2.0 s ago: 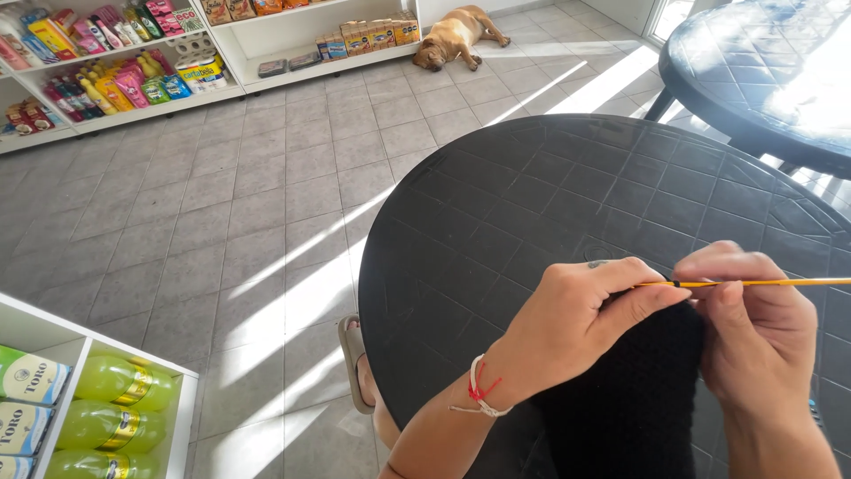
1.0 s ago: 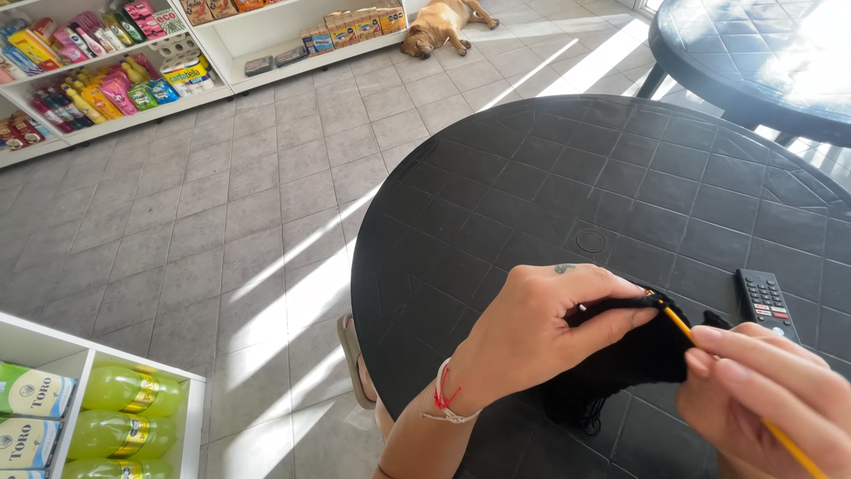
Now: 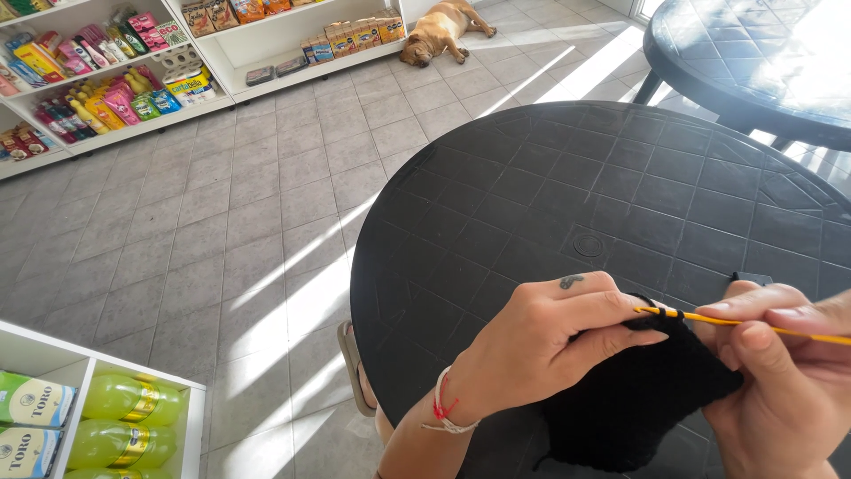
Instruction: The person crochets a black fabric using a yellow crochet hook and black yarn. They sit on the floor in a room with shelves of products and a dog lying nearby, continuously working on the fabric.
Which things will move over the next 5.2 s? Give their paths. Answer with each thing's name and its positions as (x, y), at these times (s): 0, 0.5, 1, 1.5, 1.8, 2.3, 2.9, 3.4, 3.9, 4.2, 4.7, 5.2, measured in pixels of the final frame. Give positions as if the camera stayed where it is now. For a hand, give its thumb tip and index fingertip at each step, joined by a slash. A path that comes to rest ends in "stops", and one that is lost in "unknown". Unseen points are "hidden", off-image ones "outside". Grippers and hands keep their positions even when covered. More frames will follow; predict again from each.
yellow crochet hook: (751, 326) (724, 368) (699, 361) (757, 328) (750, 309) (735, 335) (666, 381) (738, 330) (737, 330) (677, 346) (748, 317) (753, 304)
black crocheted fabric: (632, 392) (629, 364) (625, 341) (609, 412) (596, 409) (577, 367) (596, 354) (620, 393) (612, 367) (611, 345) (616, 399) (578, 406)
left hand: (646, 342)/(652, 317) (639, 306)/(672, 285) (657, 302)/(641, 303) (636, 369)/(670, 350) (618, 365)/(616, 367) (622, 332)/(630, 318) (628, 306)/(629, 276) (643, 330)/(646, 327) (643, 316)/(662, 273) (648, 292)/(647, 278) (644, 353)/(664, 334) (623, 355)/(620, 372)
right hand: (752, 332)/(780, 328) (717, 398)/(702, 351) (675, 350)/(714, 359) (774, 332)/(796, 317) (753, 310)/(765, 297) (747, 325)/(778, 332) (649, 346)/(667, 370) (745, 337)/(782, 339) (733, 337)/(763, 328) (661, 325)/(682, 348) (756, 325)/(781, 310) (758, 305)/(766, 297)

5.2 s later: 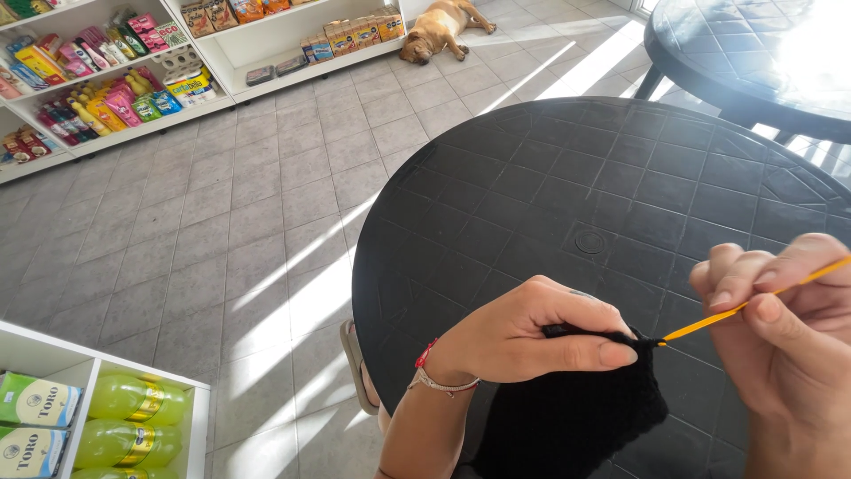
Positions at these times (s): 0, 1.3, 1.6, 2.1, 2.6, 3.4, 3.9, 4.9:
yellow crochet hook: (755, 302) (730, 361) (686, 357) (745, 335) (752, 320) (741, 333) (753, 344) (742, 316)
black crocheted fabric: (578, 406) (608, 364) (608, 350) (620, 396) (604, 386) (630, 398) (612, 361) (616, 401)
left hand: (623, 354)/(620, 372) (643, 306)/(655, 262) (656, 301)/(636, 280) (654, 337)/(667, 320) (652, 346)/(655, 321) (667, 340)/(686, 299) (653, 293)/(636, 259) (658, 346)/(678, 307)
right hand: (759, 303)/(768, 295) (693, 339)/(707, 352) (673, 330)/(688, 353) (765, 346)/(793, 343) (750, 325)/(773, 323) (734, 343)/(763, 340) (780, 338)/(748, 342) (746, 324)/(770, 312)

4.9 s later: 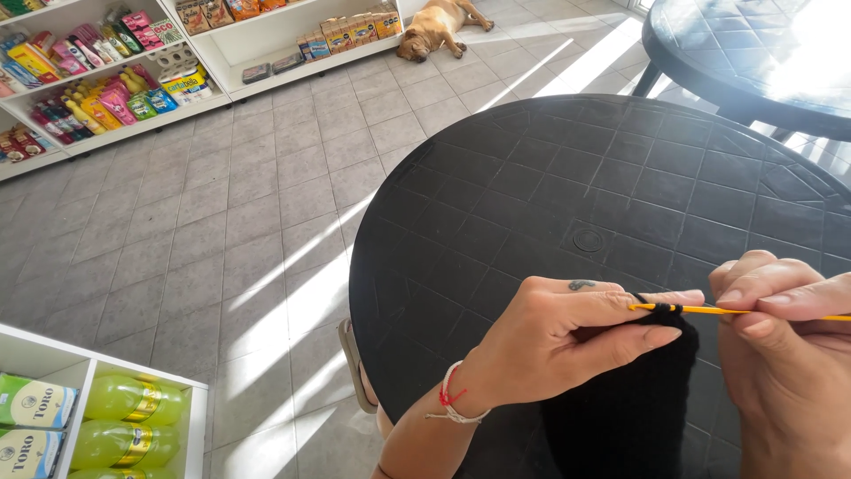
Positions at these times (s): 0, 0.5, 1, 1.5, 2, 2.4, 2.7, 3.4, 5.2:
yellow crochet hook: (745, 313) (754, 317) (721, 349) (735, 326) (749, 319) (707, 288) (675, 295) (758, 309) (597, 332)
black crocheted fabric: (618, 399) (565, 415) (583, 341) (594, 389) (556, 404) (576, 362) (645, 319) (693, 359) (513, 476)
left hand: (661, 344)/(681, 304) (632, 368)/(664, 368) (631, 296)/(636, 257) (647, 336)/(672, 303) (621, 361)/(655, 359) (632, 293)/(644, 264) (636, 299)/(646, 216) (570, 348)/(573, 343) (525, 415)/(533, 388)
right hand: (748, 321)/(774, 308) (766, 314)/(775, 300) (714, 355)/(749, 370) (722, 336)/(742, 327) (756, 324)/(772, 306) (680, 291)/(701, 288) (646, 293)/(664, 283) (718, 314)/(748, 308) (590, 346)/(590, 324)

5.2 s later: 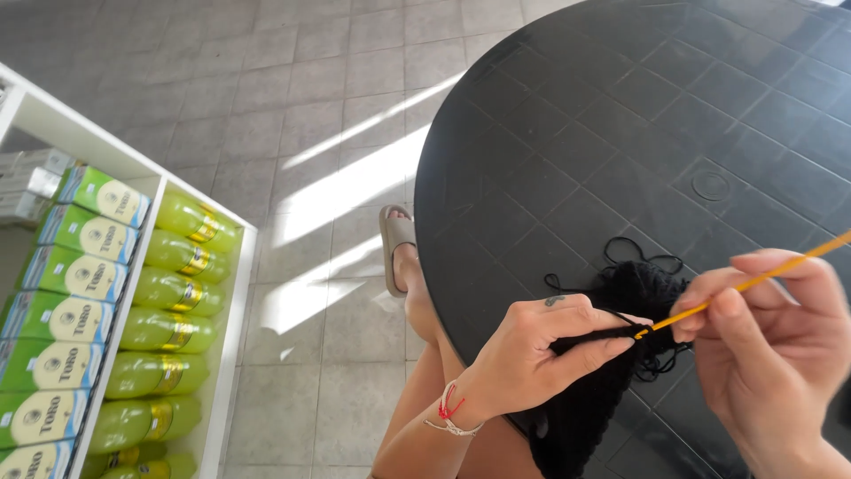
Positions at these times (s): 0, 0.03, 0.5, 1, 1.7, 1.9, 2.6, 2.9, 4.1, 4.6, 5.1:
yellow crochet hook: (745, 285) (740, 294) (728, 395) (751, 316) (688, 384) (711, 372) (736, 280) (697, 282) (657, 347) (745, 323) (728, 379)
black crocheted fabric: (585, 399) (583, 399) (589, 395) (597, 395) (595, 365) (600, 399) (567, 401) (572, 398) (589, 388) (595, 397) (582, 347)
left hand: (621, 346)/(638, 322) (619, 346)/(636, 321) (626, 336)/(634, 313) (629, 338)/(640, 324) (636, 325)/(641, 302) (636, 341)/(650, 320) (629, 374)/(658, 360) (626, 361)/(650, 349) (622, 320)/(619, 310) (620, 333)/(624, 326) (618, 320)/(613, 303)
right hand: (726, 297)/(738, 273) (730, 301)/(747, 275) (685, 373)/(723, 369) (733, 323)/(773, 306) (673, 376)/(718, 410) (673, 360)/(703, 372) (717, 294)/(728, 282) (692, 284)/(700, 281) (640, 335)/(668, 361) (746, 326)/(769, 315) (689, 363)/(718, 360)

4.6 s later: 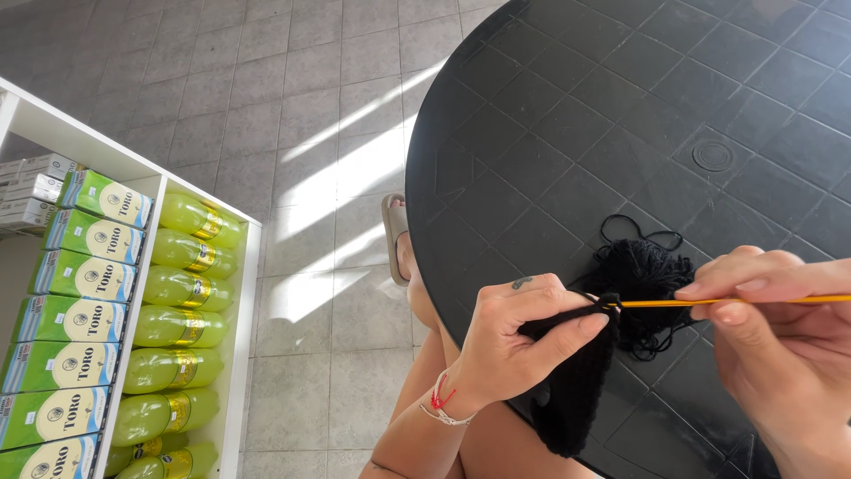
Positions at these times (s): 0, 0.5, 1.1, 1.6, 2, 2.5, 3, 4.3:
yellow crochet hook: (729, 302) (708, 361) (723, 310) (695, 285) (709, 276) (670, 369) (734, 302) (658, 346)
black crocheted fabric: (574, 383) (561, 333) (570, 410) (538, 407) (557, 387) (566, 379) (581, 371) (579, 360)
left hand: (599, 318)/(604, 310) (596, 304)/(591, 287) (613, 362)/(614, 356) (598, 378)/(621, 377) (609, 330)/(608, 321) (603, 312)/(597, 303) (603, 308)/(606, 307) (611, 317)/(612, 292)
right hand: (730, 305)/(754, 293) (670, 346)/(697, 342) (696, 322)/(717, 309) (689, 288)/(694, 285) (686, 284)/(699, 278) (635, 333)/(654, 349) (702, 300)/(739, 300) (639, 334)/(672, 363)

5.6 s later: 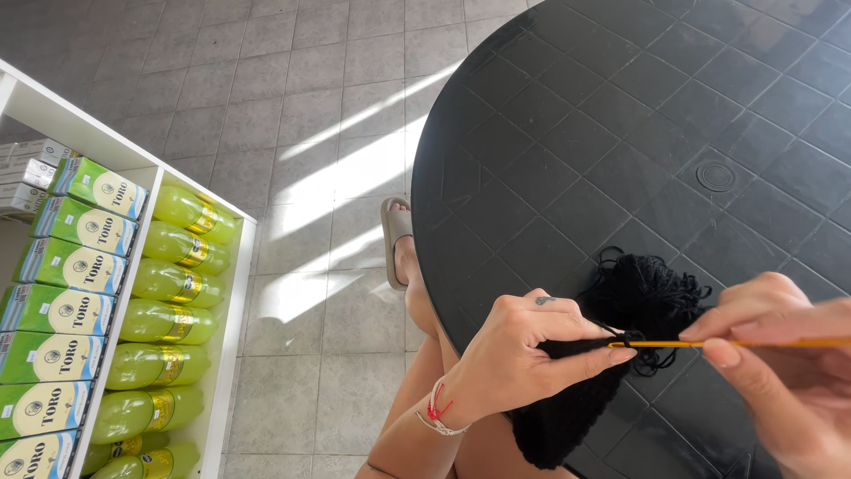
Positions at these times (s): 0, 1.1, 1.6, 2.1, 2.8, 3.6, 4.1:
yellow crochet hook: (731, 343) (745, 319) (656, 378) (735, 334) (694, 295) (640, 372) (717, 300)
black crocheted fabric: (565, 406) (610, 391) (595, 354) (606, 417) (555, 408) (569, 400) (584, 372)
left hand: (625, 358)/(627, 347) (630, 344)/(630, 337) (465, 257)/(477, 261) (639, 379)/(615, 377) (617, 378)/(618, 374) (615, 326)/(607, 328) (596, 309)/(601, 315)
right hand: (714, 348)/(746, 338) (743, 323)/(759, 315) (650, 366)/(666, 383) (726, 340)/(748, 330) (691, 297)/(697, 295) (631, 346)/(635, 355) (690, 307)/(716, 301)

